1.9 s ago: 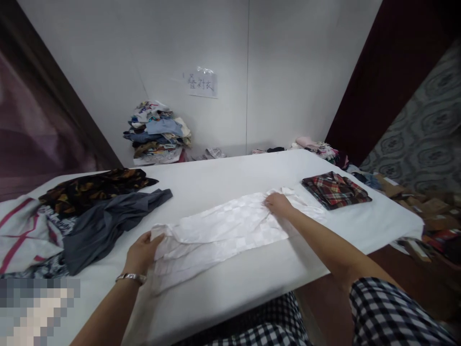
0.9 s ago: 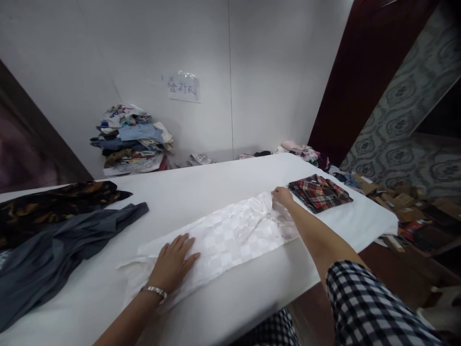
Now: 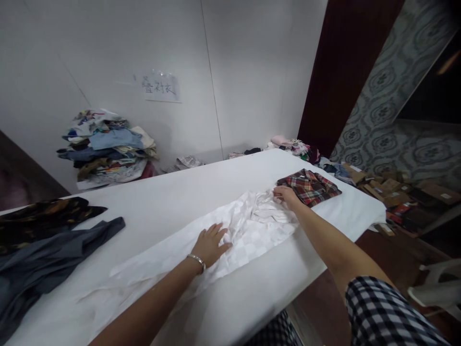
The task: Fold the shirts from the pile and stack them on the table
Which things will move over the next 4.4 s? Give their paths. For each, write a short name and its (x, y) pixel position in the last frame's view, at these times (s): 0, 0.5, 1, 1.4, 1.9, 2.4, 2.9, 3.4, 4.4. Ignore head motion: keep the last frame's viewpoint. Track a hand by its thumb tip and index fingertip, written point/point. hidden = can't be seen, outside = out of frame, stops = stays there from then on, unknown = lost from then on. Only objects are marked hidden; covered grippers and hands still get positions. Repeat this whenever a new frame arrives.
white satin shirt: (205, 253) (206, 245) (205, 244) (206, 244) (213, 246) (222, 247) (225, 244) (223, 249) (210, 252)
left hand: (230, 242)/(228, 231) (255, 220)/(251, 207) (256, 223)/(251, 213) (247, 221)/(243, 211) (209, 240)/(205, 228) (144, 259)/(141, 248) (97, 305)/(96, 317) (97, 288)/(106, 277) (99, 301)/(97, 290)
right hand: (275, 190)/(274, 190) (263, 200)/(261, 199) (263, 197)/(259, 198) (257, 195)/(254, 187) (250, 215)/(252, 213) unknown

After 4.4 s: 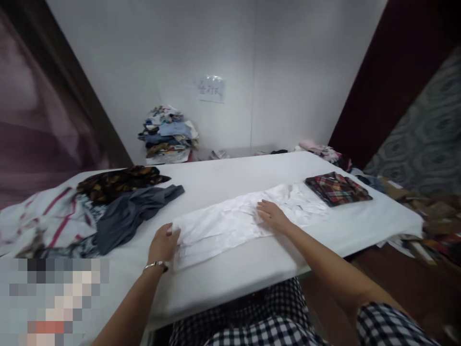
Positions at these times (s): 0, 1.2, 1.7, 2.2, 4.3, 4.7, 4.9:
white satin shirt: (245, 220) (241, 217) (242, 216) (240, 217) (252, 218) (265, 214) (270, 215)
right hand: (260, 214)/(256, 209) (312, 195)/(312, 196) (317, 193)/(314, 193) (290, 190)/(288, 189) (269, 212)/(270, 202) (238, 228)/(237, 217) (239, 230)/(237, 219)

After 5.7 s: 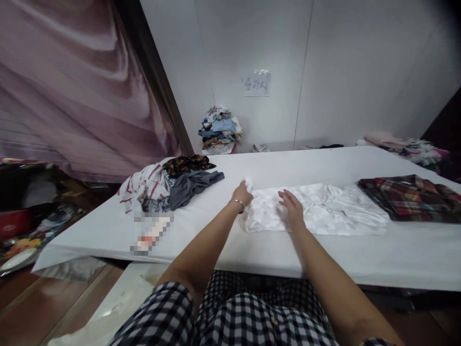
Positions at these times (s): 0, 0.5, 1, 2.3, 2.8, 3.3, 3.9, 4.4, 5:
white satin shirt: (313, 209) (311, 208) (308, 207) (283, 208) (283, 208) (282, 210) (283, 209) (271, 212) (273, 209)
left hand: (252, 197)/(245, 181) (245, 202)/(240, 201) (256, 202)/(252, 204) (248, 196)/(247, 197) (246, 209)/(243, 203) (250, 201)/(244, 199) (258, 200)/(255, 199) (249, 206)/(243, 202) (290, 233)/(292, 228)
right hand: (284, 196)/(283, 190) (280, 200)/(278, 193) (269, 213)/(263, 208) unknown

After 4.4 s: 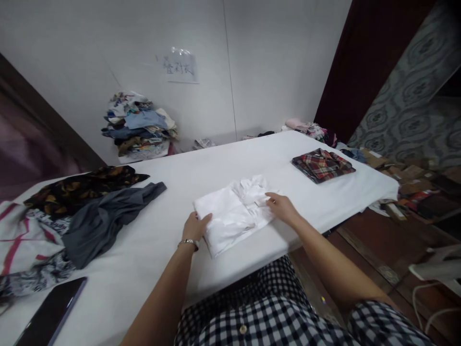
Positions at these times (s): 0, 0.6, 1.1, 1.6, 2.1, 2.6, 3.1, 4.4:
left hand: (210, 215)/(201, 213) (257, 227)/(258, 221) (247, 217)/(249, 217) (247, 223)/(252, 224) (244, 220)/(244, 210) (232, 228)/(229, 216) (223, 221)/(220, 212) (203, 224)/(202, 221)
right hand: (267, 203)/(263, 196) (279, 205)/(273, 205) (278, 208)/(274, 207) (284, 207)/(276, 205) (263, 226)/(257, 209) (236, 180)/(234, 174) (239, 180)/(237, 176) (228, 227)/(226, 211)

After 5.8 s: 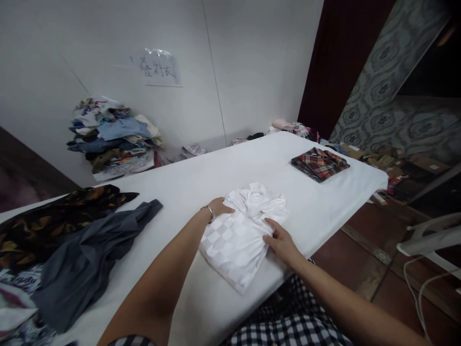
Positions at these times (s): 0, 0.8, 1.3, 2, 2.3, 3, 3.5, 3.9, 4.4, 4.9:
white satin shirt: (243, 234) (240, 210) (244, 240) (246, 244) (246, 242) (244, 238) (243, 244) (243, 239) (247, 240) (251, 240)
left hand: (233, 211)/(228, 202) (218, 230)/(210, 204) (211, 255)/(198, 238) (215, 253)/(209, 247) (216, 245)/(211, 237) (217, 237)/(213, 246) (233, 252)/(225, 236) (239, 261)/(232, 241) (222, 242)/(206, 234) (230, 237)/(227, 236)
right hand: (264, 236)/(263, 220) (274, 217)/(264, 201) (283, 234)/(279, 210) (275, 229)/(271, 213) (270, 226)/(266, 209) (262, 223)/(259, 206) (251, 266)/(238, 243) (253, 268)/(240, 247) (270, 290)/(256, 280) (270, 270)/(258, 277)

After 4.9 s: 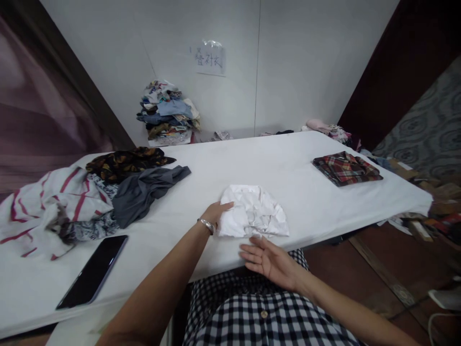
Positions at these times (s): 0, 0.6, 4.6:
left hand: (236, 204)/(234, 204) (231, 216)/(226, 212) (229, 237)/(232, 234)
right hand: (261, 235)/(250, 239) (259, 214)/(253, 212) (278, 205)/(270, 198)

